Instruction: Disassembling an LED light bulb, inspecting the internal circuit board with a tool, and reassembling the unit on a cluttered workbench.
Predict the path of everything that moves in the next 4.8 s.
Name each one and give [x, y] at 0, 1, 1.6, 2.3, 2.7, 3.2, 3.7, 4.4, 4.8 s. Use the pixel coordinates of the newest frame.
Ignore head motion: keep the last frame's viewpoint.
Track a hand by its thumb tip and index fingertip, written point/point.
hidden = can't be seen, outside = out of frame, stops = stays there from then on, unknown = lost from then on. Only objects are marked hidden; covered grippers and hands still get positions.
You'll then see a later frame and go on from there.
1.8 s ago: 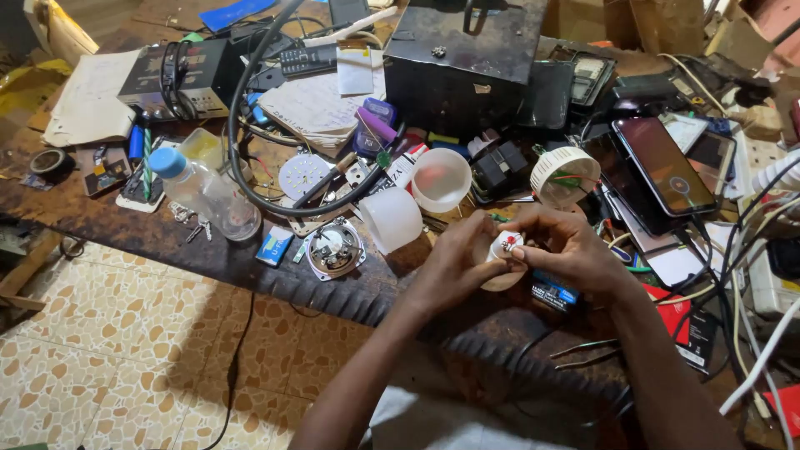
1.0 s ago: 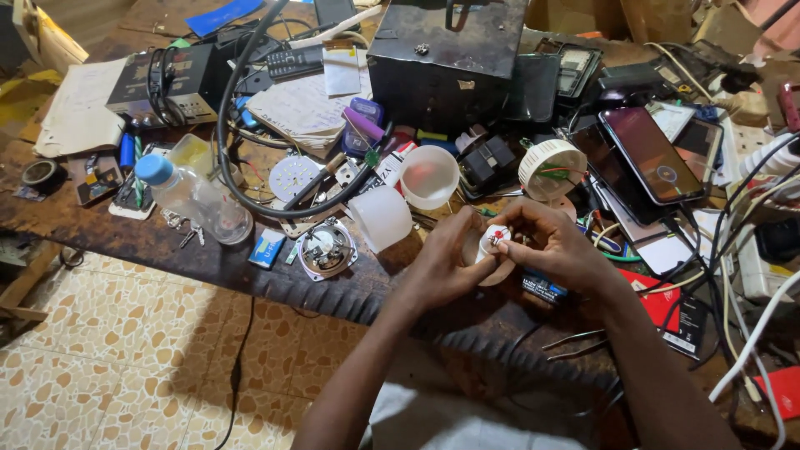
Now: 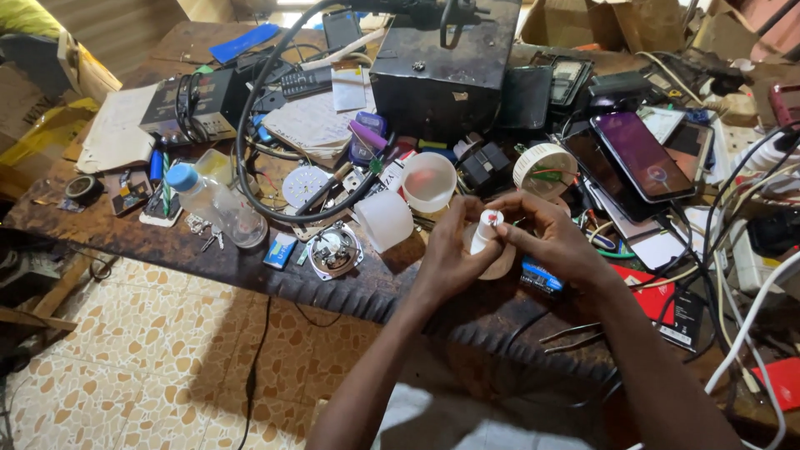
white LED bulb body: [491, 243] [450, 249] [447, 267] [438, 267] [443, 259] [462, 262] [454, 261] [446, 262] [441, 263]
left hand: [498, 244]/[485, 212] [454, 229]/[453, 196] [455, 249]/[453, 224] [437, 261]/[434, 233] [460, 251]/[453, 221] [461, 253]/[458, 230] [461, 263]/[463, 240] [472, 266]/[470, 240] [449, 255]/[449, 227]
right hand: [495, 227]/[486, 203] [511, 209]/[512, 201] [485, 221]/[485, 217] [331, 274]/[326, 265] [328, 260]/[320, 250] [339, 253]/[327, 242] [347, 265]/[341, 262] [353, 256]/[346, 247] [447, 203]/[442, 197]

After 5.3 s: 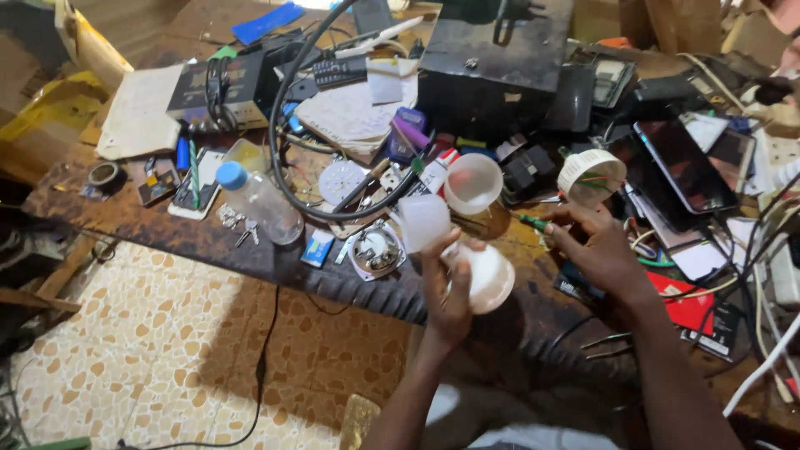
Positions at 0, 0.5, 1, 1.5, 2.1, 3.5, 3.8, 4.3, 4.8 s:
white LED bulb body: [482, 275] [484, 296] [484, 298] [493, 302] [487, 303] [496, 297] [502, 296] stops
frosted bulb diffuser dome: [424, 222] [424, 222] [424, 222] [418, 229] [430, 196] [424, 225] stops
green-handled screwdriver: [532, 222] [532, 222] [532, 222] [532, 222] [532, 222] [532, 222] [532, 222] [532, 222] [522, 246]
left hand: [462, 263]/[458, 236] [470, 291]/[468, 264] [479, 288]/[475, 262] [496, 289]/[484, 273] [489, 296]/[486, 270] [493, 290]/[490, 269] stops
right hand: [547, 228]/[542, 216] [550, 236]/[546, 228] [507, 240]/[504, 232] [407, 243]/[389, 231] [444, 216]/[447, 209] [612, 272]/[604, 260] [608, 263]/[593, 239] [599, 253]/[593, 232] [572, 292]/[549, 271]

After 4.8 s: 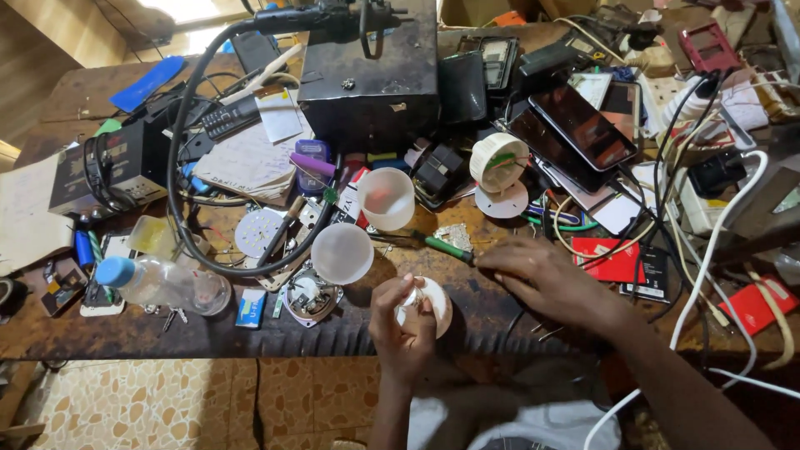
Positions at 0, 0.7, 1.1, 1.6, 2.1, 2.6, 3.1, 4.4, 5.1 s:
green-handled screwdriver: [444, 246] [412, 249] stops
blue and black phone battery: [516, 267] [516, 267] [516, 267] [516, 267] [464, 272] [462, 274] [472, 273] stops
cream vented bulb housing with green cell: [499, 161] [499, 161] [499, 161] [499, 161] [499, 161] [499, 161] [499, 161] [479, 138] [487, 136]
round LED plate: [501, 200] [501, 200] [501, 200] [501, 200] [501, 200] [501, 200] [501, 200] [472, 170] [489, 166]
metal tweezers: [558, 320] [558, 320] [548, 319] [547, 287] [562, 291] stops
right hand: [501, 277]/[476, 263] [569, 287]/[547, 268] [556, 331]/[546, 287] [563, 302]/[547, 260] [472, 317]/[467, 264] [476, 286]/[469, 251] [525, 282]/[520, 247] [489, 204]/[502, 183] [484, 220]/[489, 211]

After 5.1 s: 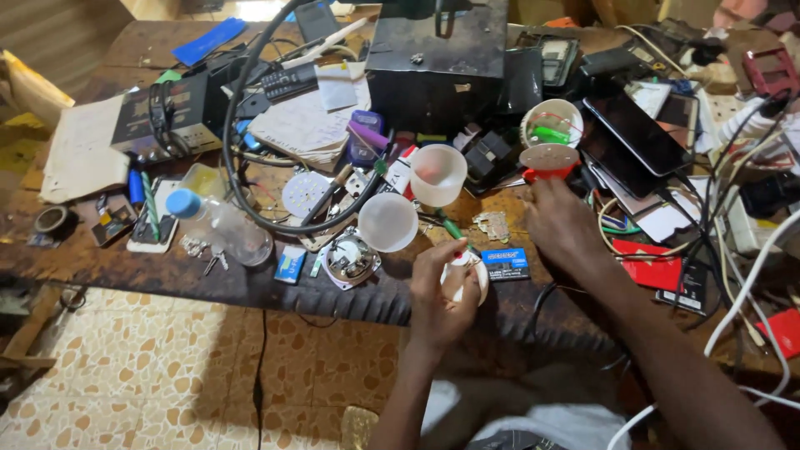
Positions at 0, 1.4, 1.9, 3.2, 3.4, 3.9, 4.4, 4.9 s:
white LED bulb body: [465, 278] [469, 277] [470, 268] [470, 258] [471, 258] [470, 261] stops
left hand: [473, 273]/[463, 240] [467, 269]/[479, 252] [473, 260]/[478, 236] stops
right hand: [532, 211]/[538, 202] [480, 276]/[482, 280] [481, 266]/[485, 274] [482, 264]/[484, 257] [482, 261]/[484, 256] [478, 263]/[482, 259] [475, 258]/[481, 265] [482, 264]/[484, 264]

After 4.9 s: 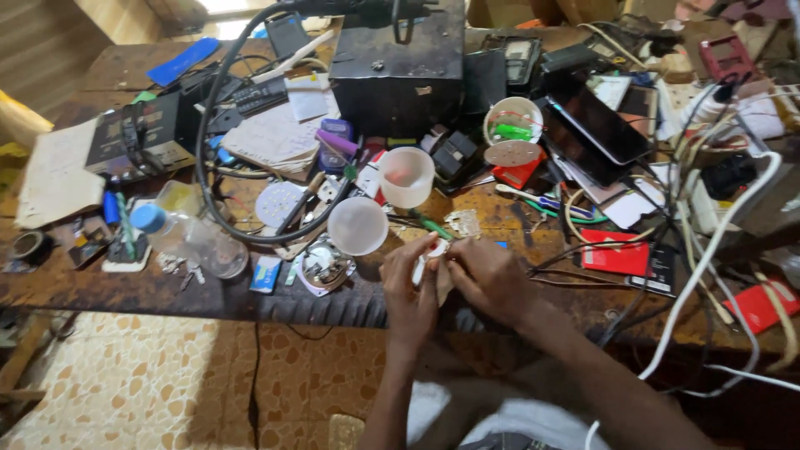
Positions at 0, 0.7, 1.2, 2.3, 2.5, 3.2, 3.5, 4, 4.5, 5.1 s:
orange and grey screwdriver: hidden hidden hidden [553, 162] [551, 158] [545, 265] [509, 284] [501, 271] stops
left hand: [437, 258]/[435, 233] [444, 262]/[435, 236] [445, 259]/[434, 231] [442, 268]/[433, 232] [443, 267]/[434, 234] [443, 266]/[432, 237] stops
right hand: [448, 262]/[450, 262] [506, 253]/[503, 247] [582, 243]/[577, 231] [545, 186]/[550, 181] [544, 188]/[551, 179] [530, 263]/[528, 258] [487, 287]/[492, 275] [487, 270]/[489, 263] stops

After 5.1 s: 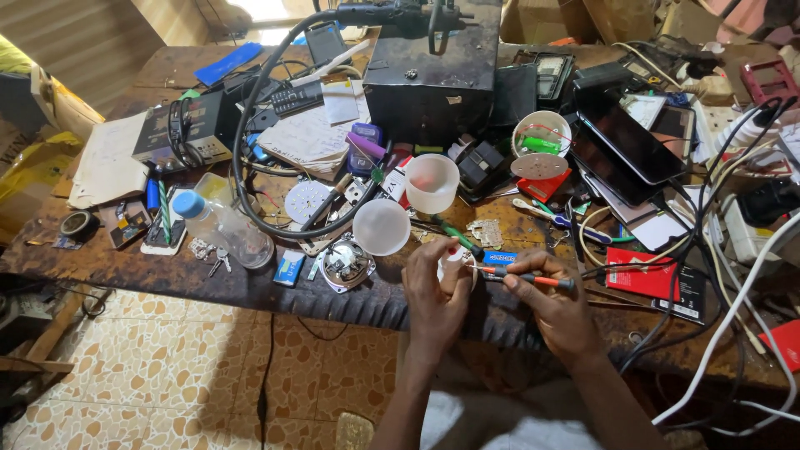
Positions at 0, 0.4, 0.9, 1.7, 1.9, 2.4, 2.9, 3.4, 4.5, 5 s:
orange and grey screwdriver: [525, 278] [522, 287] [515, 288] [512, 292] [511, 290] [501, 284] [490, 290] [490, 291] [489, 289] [482, 286]
left hand: [470, 266]/[455, 239] [470, 269]/[455, 241] [461, 276]/[455, 244] [463, 274]/[456, 245] [461, 274]/[455, 244] [463, 272]/[455, 248] [465, 272]/[455, 250] [460, 277]/[451, 248] [460, 271]/[452, 255] [460, 275]/[452, 255]
right hand: [509, 277]/[515, 271] [510, 287]/[517, 280] [514, 300]/[524, 276] [511, 300]/[524, 297] [508, 302]/[518, 289] [512, 302]/[508, 279] [495, 311]/[487, 279] [493, 302]/[480, 290] [491, 287]/[496, 296] [490, 303]/[479, 281]

